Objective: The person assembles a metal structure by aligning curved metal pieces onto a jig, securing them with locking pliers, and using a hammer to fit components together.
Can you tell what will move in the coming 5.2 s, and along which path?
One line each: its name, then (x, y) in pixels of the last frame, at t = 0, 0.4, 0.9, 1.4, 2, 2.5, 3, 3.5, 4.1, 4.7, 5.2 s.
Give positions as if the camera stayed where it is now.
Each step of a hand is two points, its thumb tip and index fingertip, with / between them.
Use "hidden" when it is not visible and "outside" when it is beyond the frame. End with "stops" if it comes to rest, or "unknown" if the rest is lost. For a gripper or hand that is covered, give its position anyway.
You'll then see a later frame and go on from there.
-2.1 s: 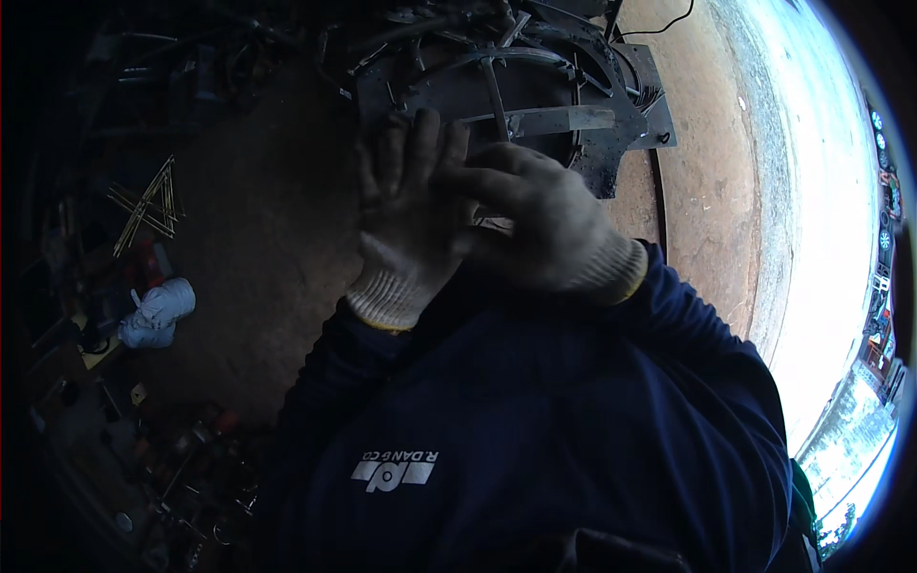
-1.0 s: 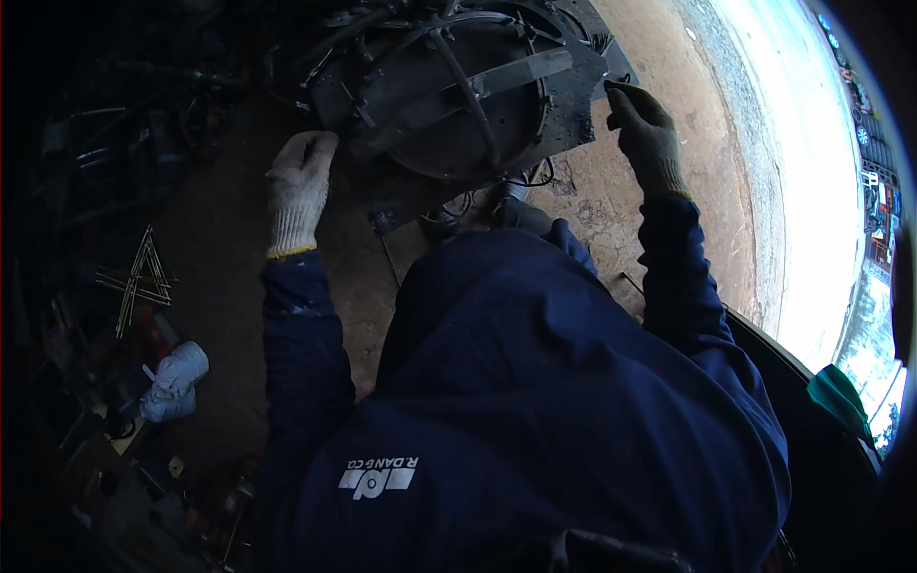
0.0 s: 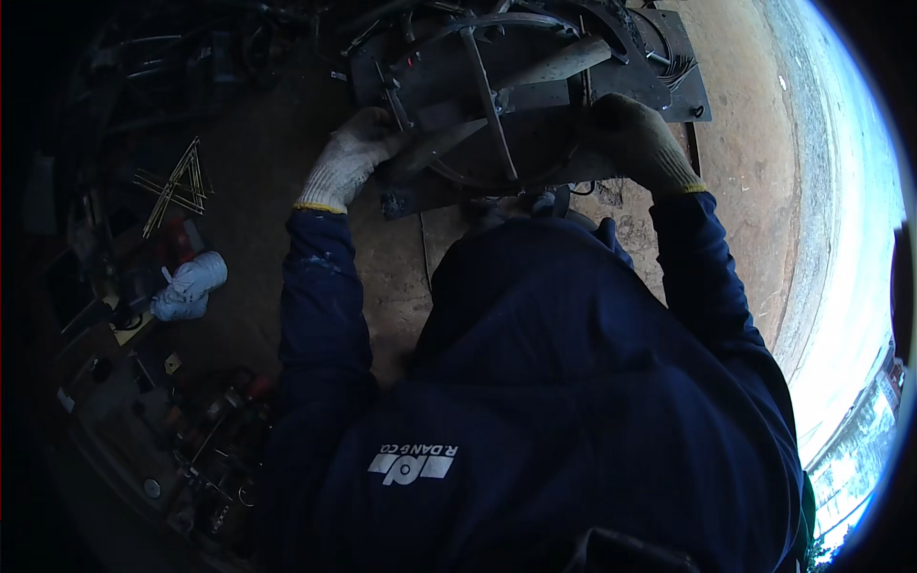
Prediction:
silver locking pliers with red tip: hidden hidden hidden hidden hidden (431, 7) (420, 3) (380, 22) (366, 47) (598, 223) (610, 229)
left hand: (403, 134)/(393, 123) (403, 138)/(401, 126) (401, 135)/(394, 122) (370, 107)/(366, 100) (409, 5)/outside (424, 36)/(410, 19) (404, 18)/(415, 19) (360, 7)/(379, 11) (354, 44)/(364, 38) (491, 250)/(500, 227) (380, 115)/(367, 106)
right hand: (582, 122)/(594, 119) (584, 123)/(597, 121) (603, 131)/(628, 117) (616, 131)/(630, 117) (605, 154)/(613, 127) (606, 148)/(611, 127) (602, 130)/(610, 120) (605, 129)/(612, 118) (600, 124)/(609, 114) (590, 218)/(561, 154) (608, 242)/(598, 220)

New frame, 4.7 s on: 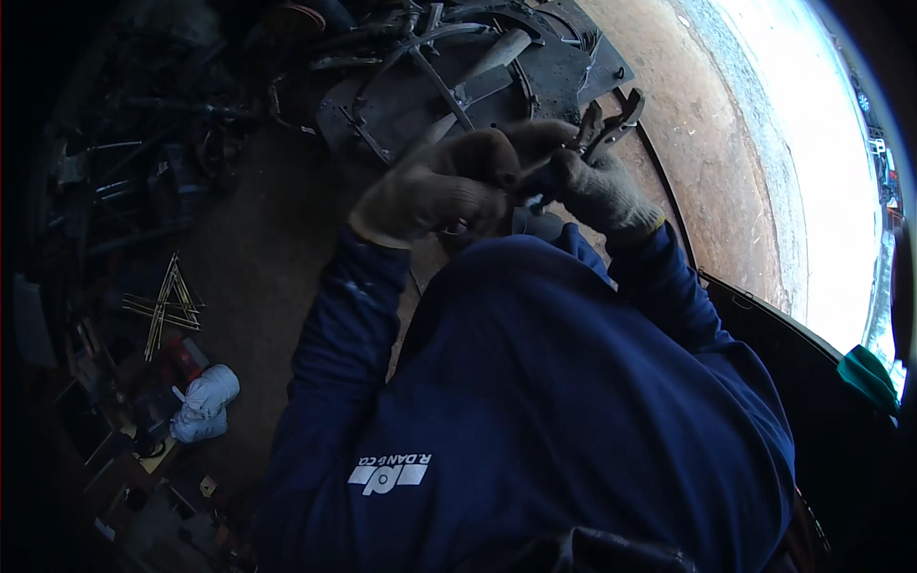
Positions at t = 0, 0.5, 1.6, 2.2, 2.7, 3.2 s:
silver locking pliers with red tip: (573, 152) (587, 182) (465, 248) (466, 251) (468, 254) (449, 258)
round frame of curved metal bars: (444, 89) (444, 89) (442, 119) stops
left hand: (496, 198)/(496, 180) (355, 154)/(340, 152) (382, 167)/(374, 150) (390, 158)/(338, 103) (388, 167)/(357, 108) (390, 165)/(364, 106)
right hand: (565, 150)/(522, 122) (590, 191)/(574, 180) (486, 242)/(492, 236) (490, 246)/(493, 243) (490, 239)/(475, 221) (462, 236)/(436, 184)

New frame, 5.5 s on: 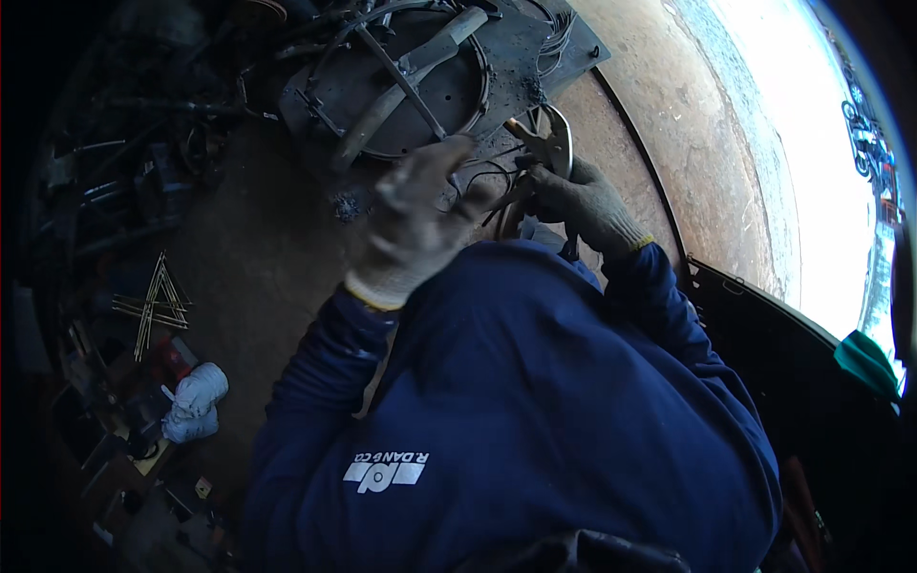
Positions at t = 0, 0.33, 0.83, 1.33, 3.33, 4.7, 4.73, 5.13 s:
silver locking pliers with red tip: (547, 160) (544, 142) (532, 118) (527, 108) (532, 113) (539, 109) stops
left hand: (458, 174)/(433, 135) (551, 133)/(557, 141) (555, 106)/(541, 114) (543, 100)/(559, 116) (547, 96)/(569, 113) (312, 44)/(313, 32) (294, 39)/(292, 26) (321, 60)/(327, 42)
right hand: (534, 173)/(522, 171) (572, 140)/(539, 155) (575, 140)/(542, 136) (564, 119)/(556, 151) (577, 149)/(570, 147) (641, 143)/(641, 126) (641, 150)/(642, 134) (647, 207)/(651, 201)

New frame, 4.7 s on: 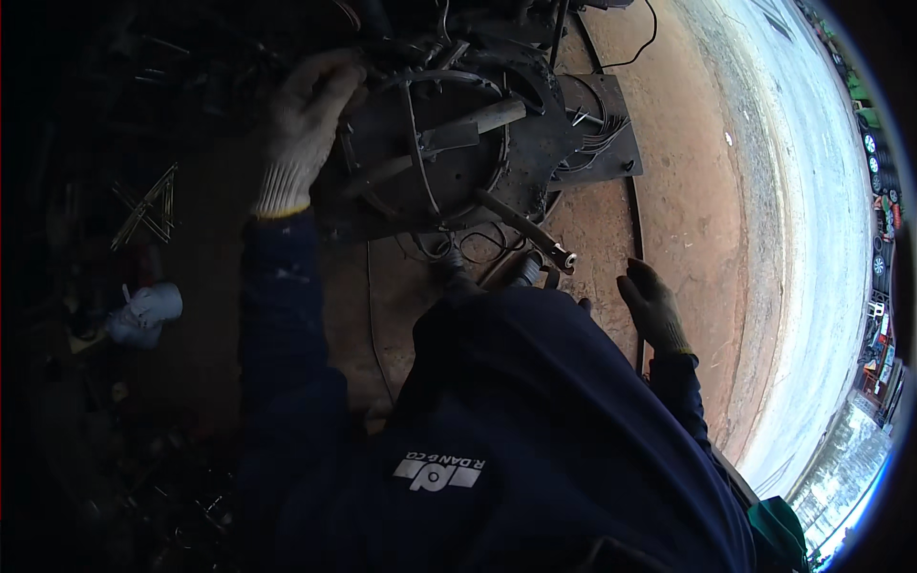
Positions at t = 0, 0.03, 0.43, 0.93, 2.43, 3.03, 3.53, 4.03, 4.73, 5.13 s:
silver locking pliers: hidden hidden hidden (398, 54) (488, 317) (400, 315) (448, 277) (391, 261) (420, 270) (430, 280)
left hand: (358, 88)/(366, 72) (348, 70)/(354, 53) (377, 81)/(391, 64) (381, 82)/(393, 72) (460, 315)/(488, 294) (402, 359)/(382, 315) (437, 274)/(456, 275) (378, 264)/(398, 273) (377, 210)/(338, 139) (352, 180)/(323, 122)
right hand: (622, 277)/(633, 259) (620, 283)/(631, 266) (608, 330)/(617, 325) (589, 329)/(595, 329) (513, 290)/(456, 292) (474, 344)/(443, 320) (463, 287)/(443, 302) (399, 298)/(391, 301) (409, 316)/(401, 312) (425, 327)/(424, 305)

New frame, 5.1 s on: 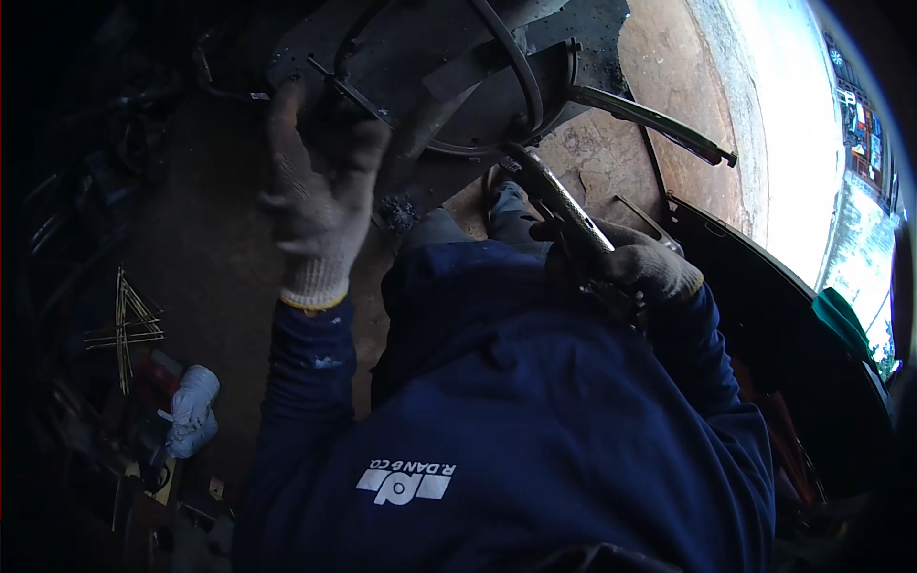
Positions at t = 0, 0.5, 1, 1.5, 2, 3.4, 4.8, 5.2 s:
silver locking pliers: (562, 211) (539, 212) (490, 195) (424, 154) (424, 166) (540, 207) (544, 264) (529, 249)
left hand: (405, 132)/(302, 78) (385, 113)/(312, 44) (381, 115)/(322, 47) (358, 133)/(330, 83) (328, 172)/(326, 151) (385, 103)/(327, 45) (395, 100)/(342, 41) (393, 105)/(344, 45)
right hand: (611, 273)/(549, 237) (574, 282)/(536, 213) (497, 211)/(504, 173) (453, 160)/(458, 143) (450, 169)/(452, 150) (538, 245)/(541, 247) (554, 339)/(512, 294) (545, 296)/(503, 297)

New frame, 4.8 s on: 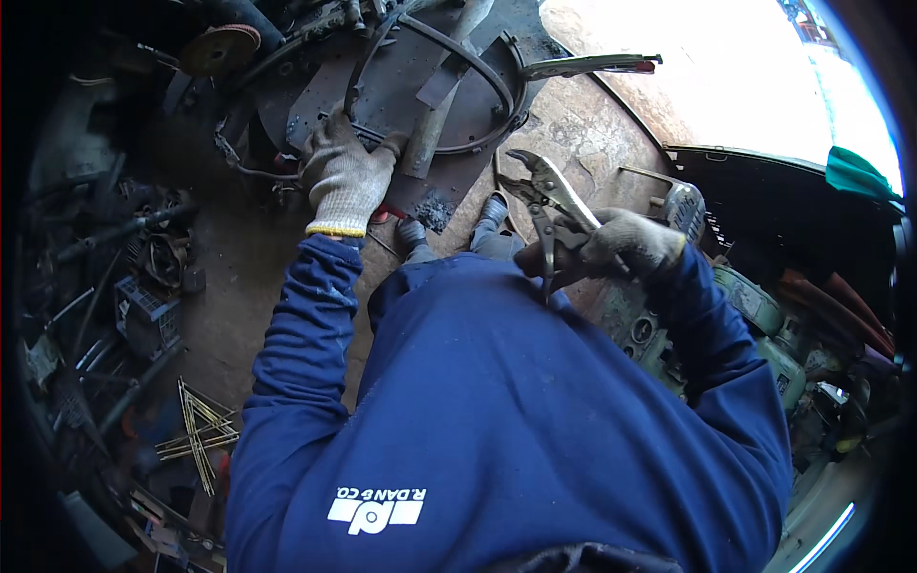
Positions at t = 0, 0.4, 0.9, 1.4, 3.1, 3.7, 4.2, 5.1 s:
silver locking pliers: (559, 205) (541, 196) (517, 178) (514, 177) (524, 186) stops
left hand: (395, 136)/(335, 104) (395, 140)/(338, 107) (402, 142)/(343, 107) (404, 141)/(343, 105) (397, 136)/(338, 101) (436, 166)/(392, 136) (374, 161)/(345, 129) (390, 142)/(357, 132)
right hand: (593, 259)/(546, 245) (569, 225)/(538, 246) (536, 196)/(520, 219) (525, 200)/(520, 222) (551, 163)/(534, 164) (611, 160)/(585, 150) (634, 144)/(614, 143) (589, 6)/(567, 9)

